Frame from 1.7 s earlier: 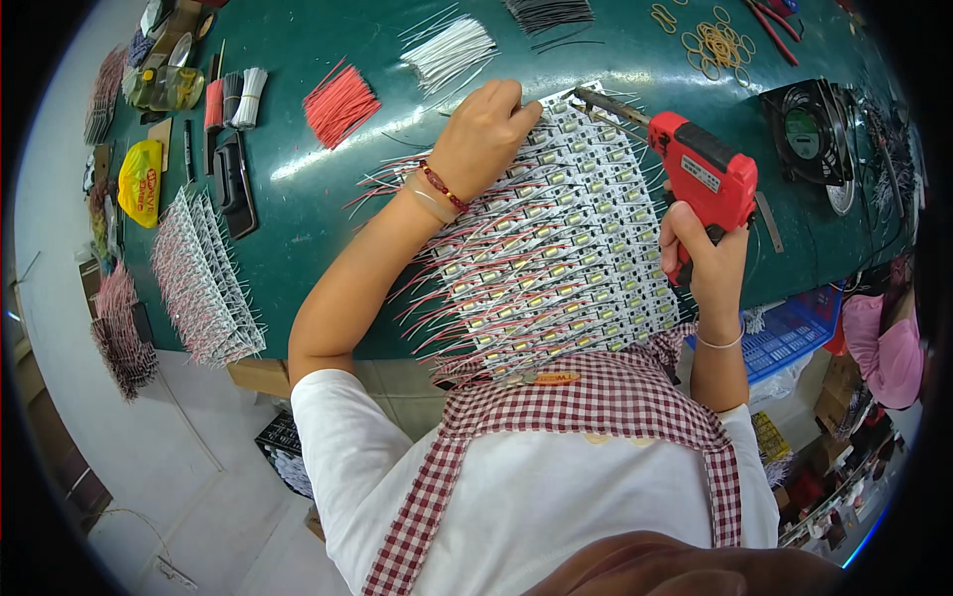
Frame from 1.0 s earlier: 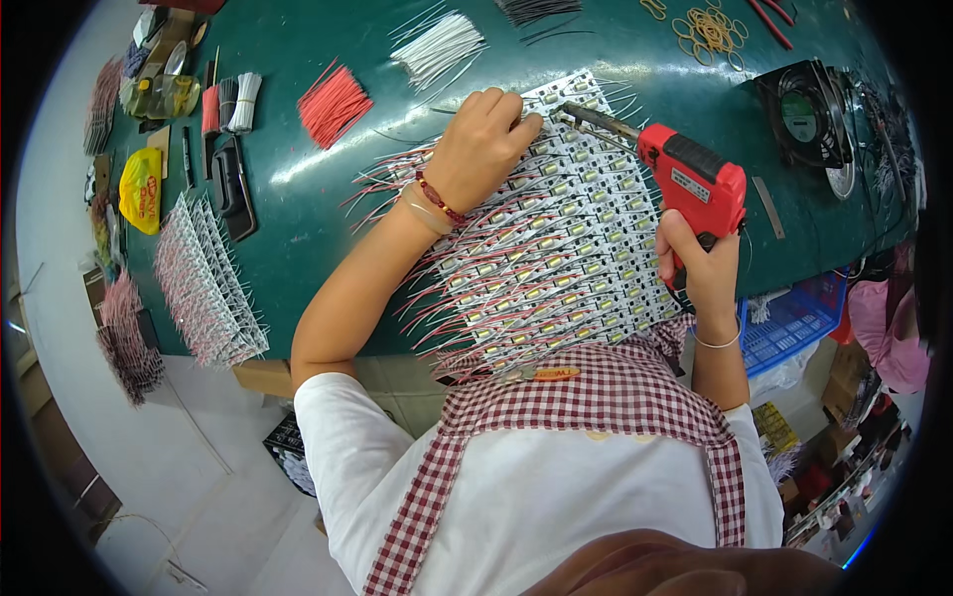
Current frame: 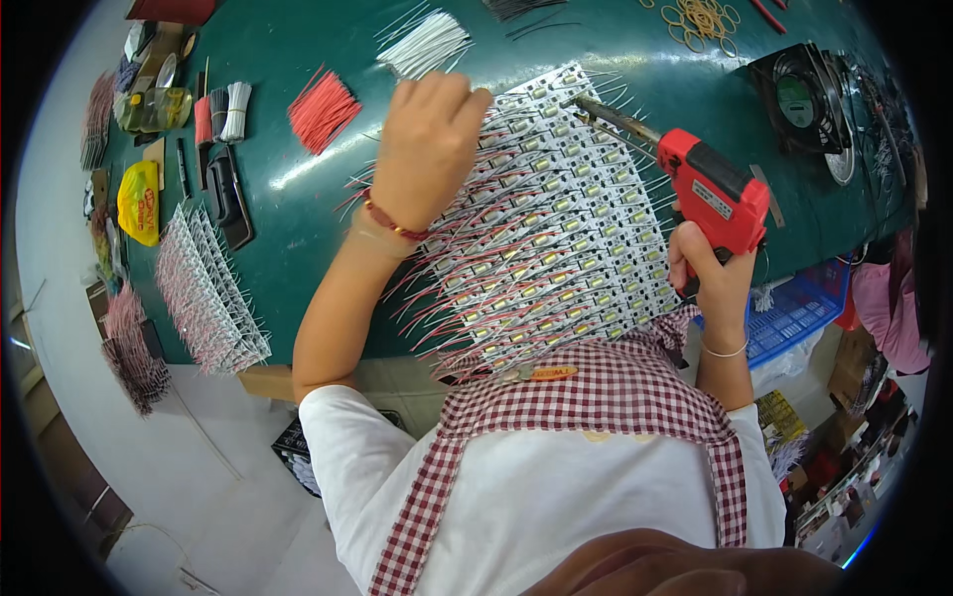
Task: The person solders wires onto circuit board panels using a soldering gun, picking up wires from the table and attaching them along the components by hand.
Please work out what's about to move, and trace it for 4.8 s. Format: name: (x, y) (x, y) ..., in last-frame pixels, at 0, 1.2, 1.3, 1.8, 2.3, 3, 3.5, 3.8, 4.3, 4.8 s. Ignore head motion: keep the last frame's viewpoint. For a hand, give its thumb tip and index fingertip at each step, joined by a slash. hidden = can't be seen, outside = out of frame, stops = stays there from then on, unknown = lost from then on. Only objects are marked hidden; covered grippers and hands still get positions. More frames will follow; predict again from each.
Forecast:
red soldering gun: (709, 191) (718, 200) (706, 203) (685, 206) (701, 208) (700, 234) (708, 235) (693, 238) (693, 238) (728, 256)
small bunch of white wires: hidden hidden (544, 135) (546, 134) (545, 131) (559, 152) (559, 151) (559, 152) (559, 151) hidden
left hand: (477, 119)/(490, 108) (510, 139)/(527, 127) (517, 152)/(536, 139) (525, 151)/(538, 143) (524, 151)/(535, 141) (540, 168)/(548, 161) (539, 167)/(546, 161) stops
right hand: (681, 219)/(681, 237) (687, 231)/(689, 241) (679, 236)/(681, 244) (657, 240)/(662, 241) (672, 242)/(676, 244) (668, 264)/(672, 266) (680, 266)/(679, 246) (661, 271)/(670, 264) (670, 267)/(668, 274) (701, 284)/(690, 285)

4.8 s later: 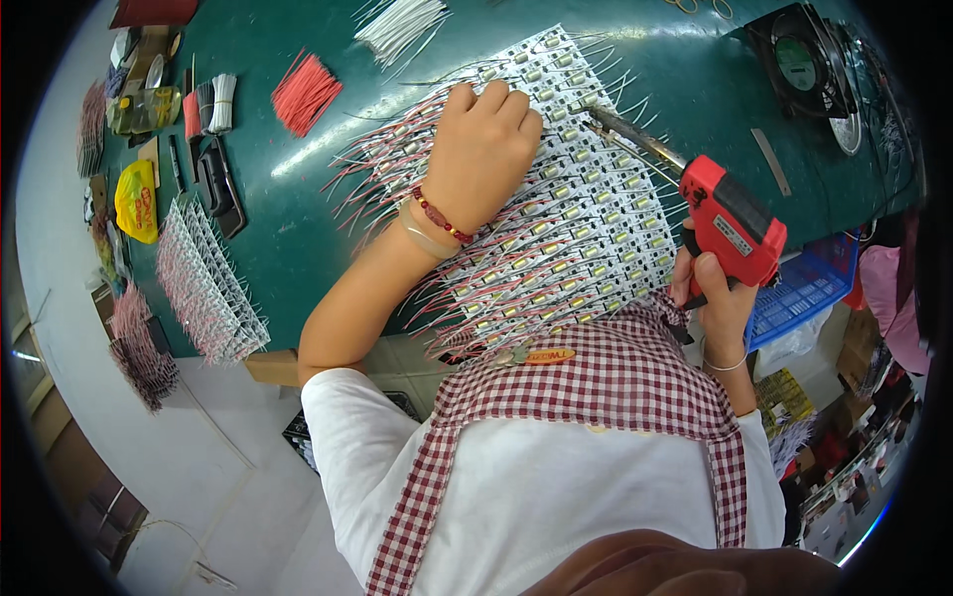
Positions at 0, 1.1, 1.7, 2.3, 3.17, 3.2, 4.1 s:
red soldering gun: (728, 221) (711, 236) (703, 255) (704, 257) (708, 257) (708, 257) (700, 266)
small bunch of white wires: hidden (555, 133) (564, 153) (564, 153) (565, 152) (564, 152) (634, 280)
left hand: (518, 133)/(529, 124) (537, 150)/(545, 143) (542, 172)/(559, 162) (536, 169)/(556, 161) (533, 168)/(555, 162) (533, 168)/(555, 162) (620, 278)/(613, 274)
right hand: (699, 251)/(689, 252) (676, 265)/(672, 272) (673, 282)/(672, 286) (678, 279)/(671, 283) (676, 284)/(675, 249) (677, 284)/(677, 247) (638, 291)/(645, 266)

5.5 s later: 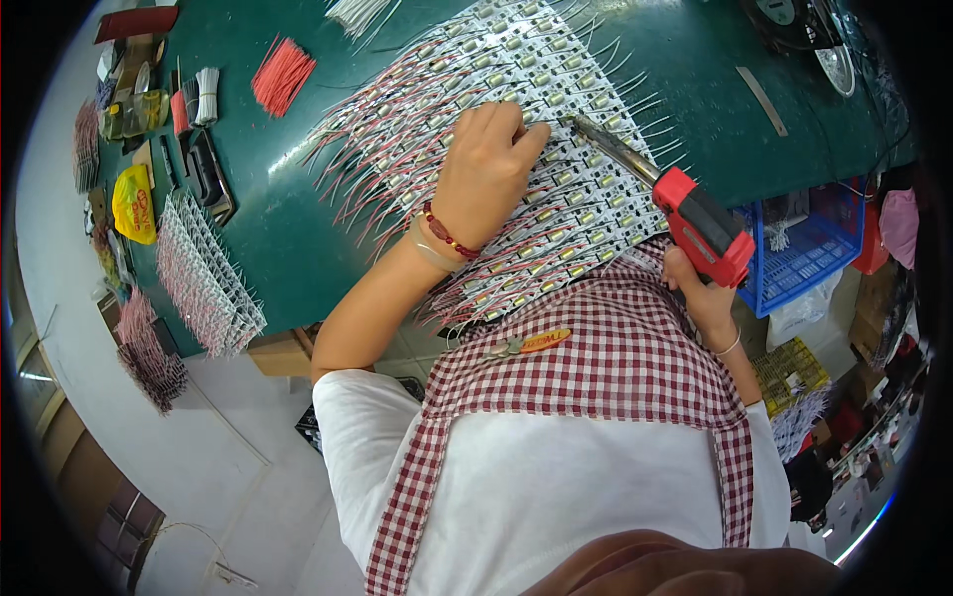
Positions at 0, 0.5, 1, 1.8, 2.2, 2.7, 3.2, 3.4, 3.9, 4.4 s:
red soldering gun: (700, 225) (710, 229) (709, 249) (701, 256) (716, 252) (718, 259) (712, 269) (706, 272) (718, 276) (713, 285)
small bunch of white wires: (551, 124) (550, 122) (565, 141) (565, 144) (567, 142) (574, 150) (578, 160) (578, 162) (581, 170) (584, 179)
left hand: (518, 144)/(546, 132) (521, 145)/(545, 133) (530, 165)/(558, 149) (540, 164)/(556, 154) (542, 163)/(554, 157) (544, 169)/(564, 161) (553, 178)/(572, 168) (555, 179)/(573, 169) (550, 183)/(569, 172) (558, 195)/(578, 185)
right hand: (663, 255)/(671, 232) (667, 263)/(669, 247) (670, 278)/(674, 257) (661, 280)/(665, 264) (672, 279)/(673, 266) (675, 284)/(675, 270) (669, 295)/(671, 282) (667, 293)/(670, 281) (677, 298)/(677, 287) (673, 308)/(675, 296)

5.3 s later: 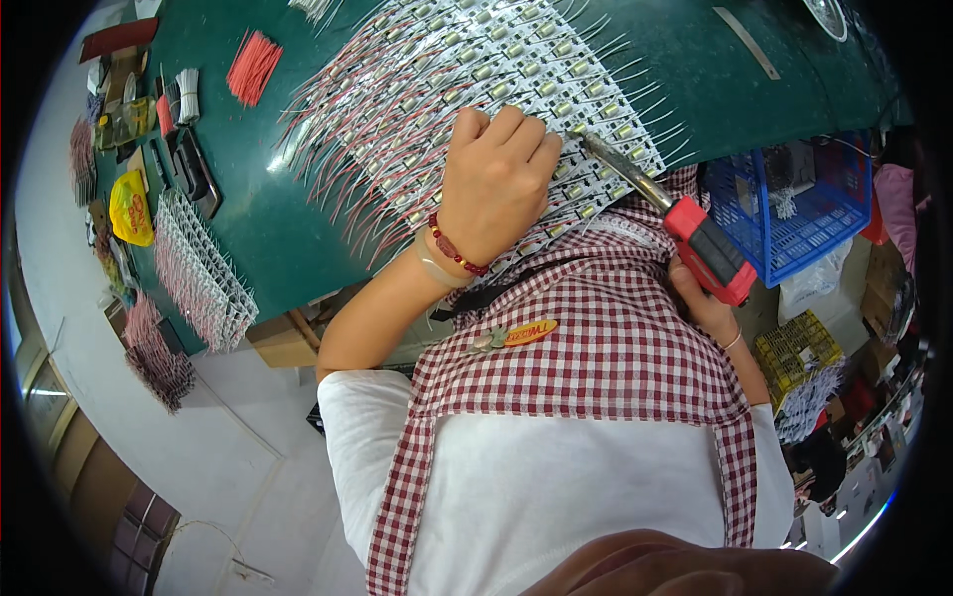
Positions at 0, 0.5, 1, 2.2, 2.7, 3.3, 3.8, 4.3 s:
red soldering gun: (707, 249) (727, 252) (719, 264) (722, 279) (725, 282) (722, 295) (721, 298) (741, 293)
small bunch of white wires: (564, 136) (569, 145) (574, 155) (587, 172) (588, 173) hidden hidden hidden
left hand: (536, 157)/(556, 145) (518, 157)/(534, 145) (541, 176)/(567, 163) (559, 190)/(580, 180) (557, 189)/(580, 180) (570, 205)/(590, 195) (568, 206)/(588, 197) (570, 213)/(582, 198)
right hand: (670, 272)/(673, 261) (685, 276)/(683, 267) (677, 286)/(677, 276) (681, 299)/(682, 288) (682, 302)/(685, 289) (682, 313)/(686, 300) (683, 314)/(687, 300) (697, 304)/(696, 299)

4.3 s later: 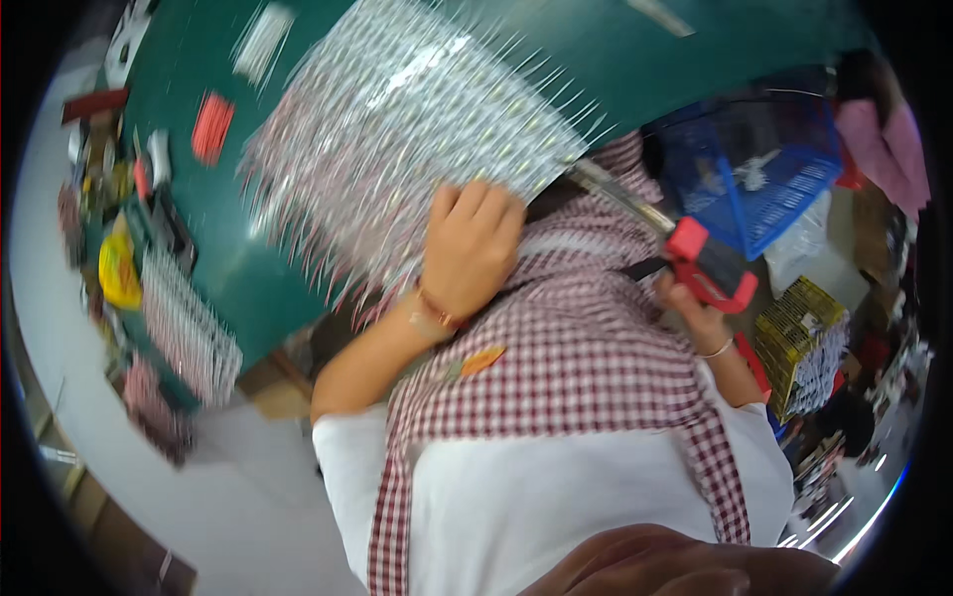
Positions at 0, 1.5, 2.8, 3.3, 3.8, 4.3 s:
red soldering gun: (707, 264) (634, 29) (655, 22) (652, 25) (665, 38) (668, 50)
left hand: (507, 221)/(515, 204) (424, 193)/(414, 167) (399, 282)/(384, 273) (411, 271)/(401, 262) (385, 244)/(377, 242) (362, 200)/(354, 199)
right hand: (663, 287)/(661, 282) (629, 63)/(600, 53) (645, 54)/(619, 48) (639, 60)/(615, 49) (649, 69)/(627, 52) (649, 79)/(629, 57)

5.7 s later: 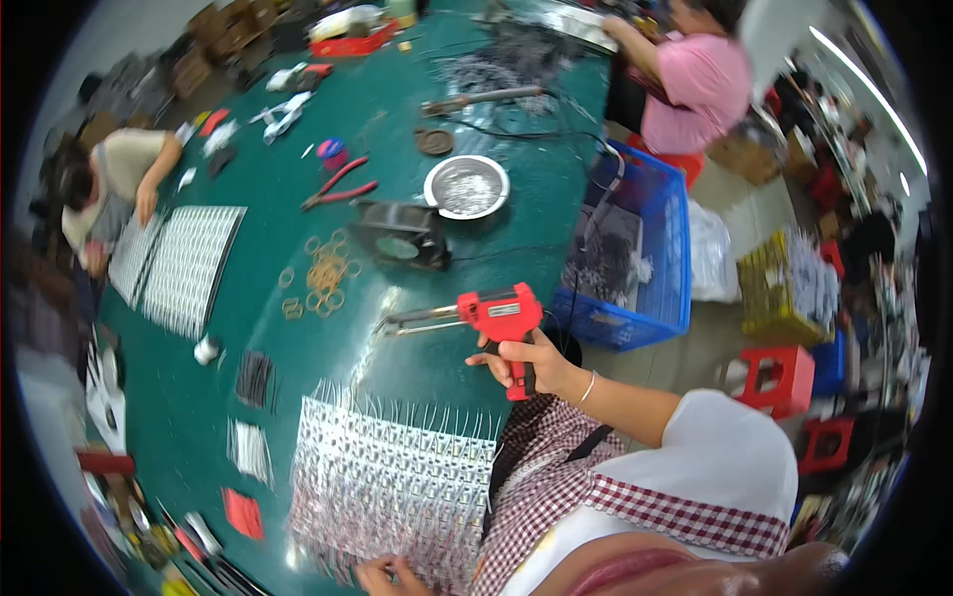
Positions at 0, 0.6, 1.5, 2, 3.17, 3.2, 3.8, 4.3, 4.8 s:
red soldering gun: (502, 314) (515, 298) (509, 290) (506, 289) (509, 285) (509, 283) (494, 297) stops
bunch of loose red wires: (243, 514) (243, 514) (243, 514) (243, 514) (250, 497) stops
left hand: (403, 556)/(394, 556) (372, 561)/(367, 557) (281, 514)/(278, 513) (272, 435)/(264, 440) (262, 491)/(225, 481) (266, 491)/(232, 478) (261, 500)/(243, 484) (253, 499)/(246, 494) (249, 500)/(243, 498)
right hand: (505, 346)/(487, 341) (511, 332)/(493, 329) (513, 307)/(486, 313) (512, 306)/(486, 311) (515, 299)/(492, 306) (515, 299)/(492, 306) (502, 316)/(484, 320) stops

